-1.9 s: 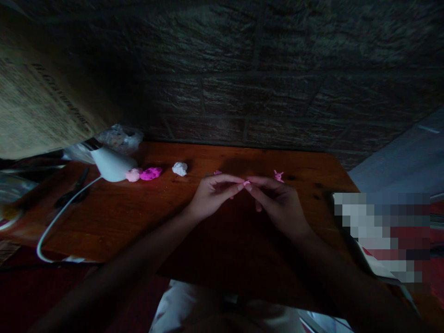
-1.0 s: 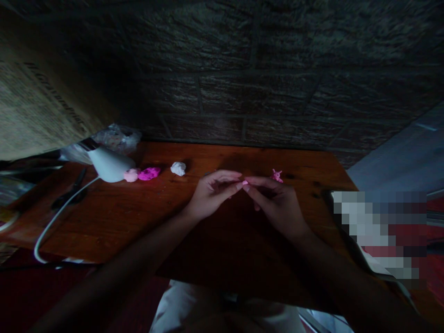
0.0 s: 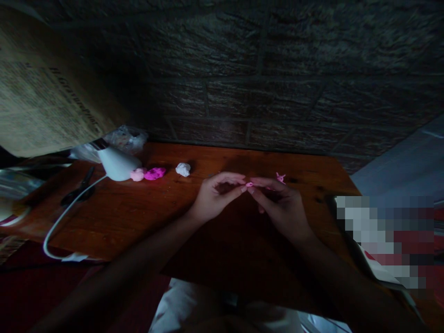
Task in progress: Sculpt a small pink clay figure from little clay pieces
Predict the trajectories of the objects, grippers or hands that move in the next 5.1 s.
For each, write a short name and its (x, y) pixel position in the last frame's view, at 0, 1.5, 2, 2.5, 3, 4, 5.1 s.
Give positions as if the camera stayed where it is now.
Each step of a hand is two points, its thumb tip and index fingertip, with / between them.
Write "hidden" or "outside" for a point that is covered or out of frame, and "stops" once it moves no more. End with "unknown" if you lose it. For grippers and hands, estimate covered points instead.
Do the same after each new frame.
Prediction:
left hand: (246, 190)/(245, 180) (247, 194)/(247, 185) (248, 195)/(247, 184) (248, 194)/(247, 182) (248, 194)/(247, 183) (248, 194)/(247, 182) (229, 181)/(229, 171)
right hand: (249, 190)/(248, 182) (247, 195)/(243, 190) (247, 195)/(246, 195) (247, 193)/(245, 195) (247, 193)/(245, 192) (246, 195)/(244, 193) (251, 192)/(247, 187)

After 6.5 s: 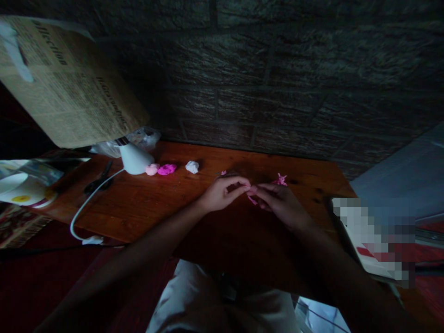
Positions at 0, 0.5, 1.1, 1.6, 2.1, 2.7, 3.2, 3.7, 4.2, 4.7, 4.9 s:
tiny pink clay bit: (250, 188) (252, 188) (253, 189) (251, 190) (251, 189) (247, 190) (247, 195) (254, 184) (233, 205) (233, 210) (233, 210)
left hand: (250, 188)/(251, 190) (252, 189)/(254, 189) (250, 190)/(254, 190) (247, 192)/(248, 192) (228, 170)/(230, 171) (225, 175)/(230, 176) (226, 173)/(229, 173) (232, 177)/(231, 170) (245, 191)/(251, 185) (249, 210)/(259, 199) (249, 209)/(258, 199)
right hand: (250, 188)/(248, 196) (253, 187)/(251, 194) (250, 189)/(250, 197) (250, 190)/(249, 196) (251, 190)/(249, 191) (246, 193)/(243, 190) (245, 196)/(247, 198) (255, 183)/(250, 187) (235, 209)/(228, 206) (233, 215)/(231, 212) (233, 214)/(232, 214)

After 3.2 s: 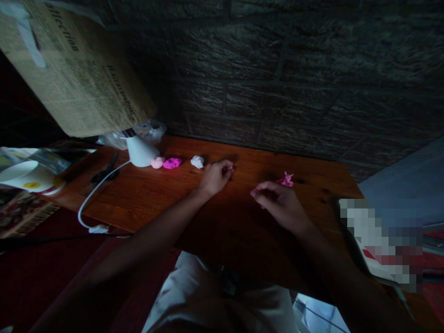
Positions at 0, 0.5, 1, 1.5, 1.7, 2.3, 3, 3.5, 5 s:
tiny pink clay bit: (253, 191) (260, 181) (238, 201) (239, 206) (239, 206) (249, 190) (258, 186) (259, 182) (255, 184)
left hand: (231, 170)/(234, 169) (237, 174)/(236, 167) (250, 188)/(257, 182) (254, 207)/(264, 196) (253, 207)/(263, 196) (254, 196)/(256, 195) (259, 190)/(262, 186) (258, 186)/(261, 180) (254, 182)/(255, 184)
right hand: (251, 192)/(252, 195) (262, 180)/(256, 184) (240, 205)/(233, 202) (238, 211)/(236, 208) (238, 209)/(237, 209) (249, 191)/(246, 198) (257, 184)/(254, 188) (258, 183)/(259, 187) (254, 184)/(253, 194)

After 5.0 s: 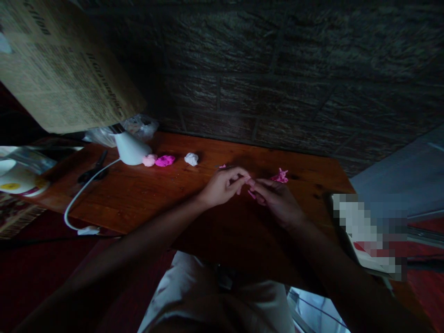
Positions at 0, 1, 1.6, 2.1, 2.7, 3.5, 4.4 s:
right hand: (248, 181)/(247, 191) (253, 175)/(253, 184) (252, 177)/(248, 181) (252, 179)/(247, 184) (249, 180)/(246, 186) (250, 179)/(246, 182) (250, 180)/(247, 182)

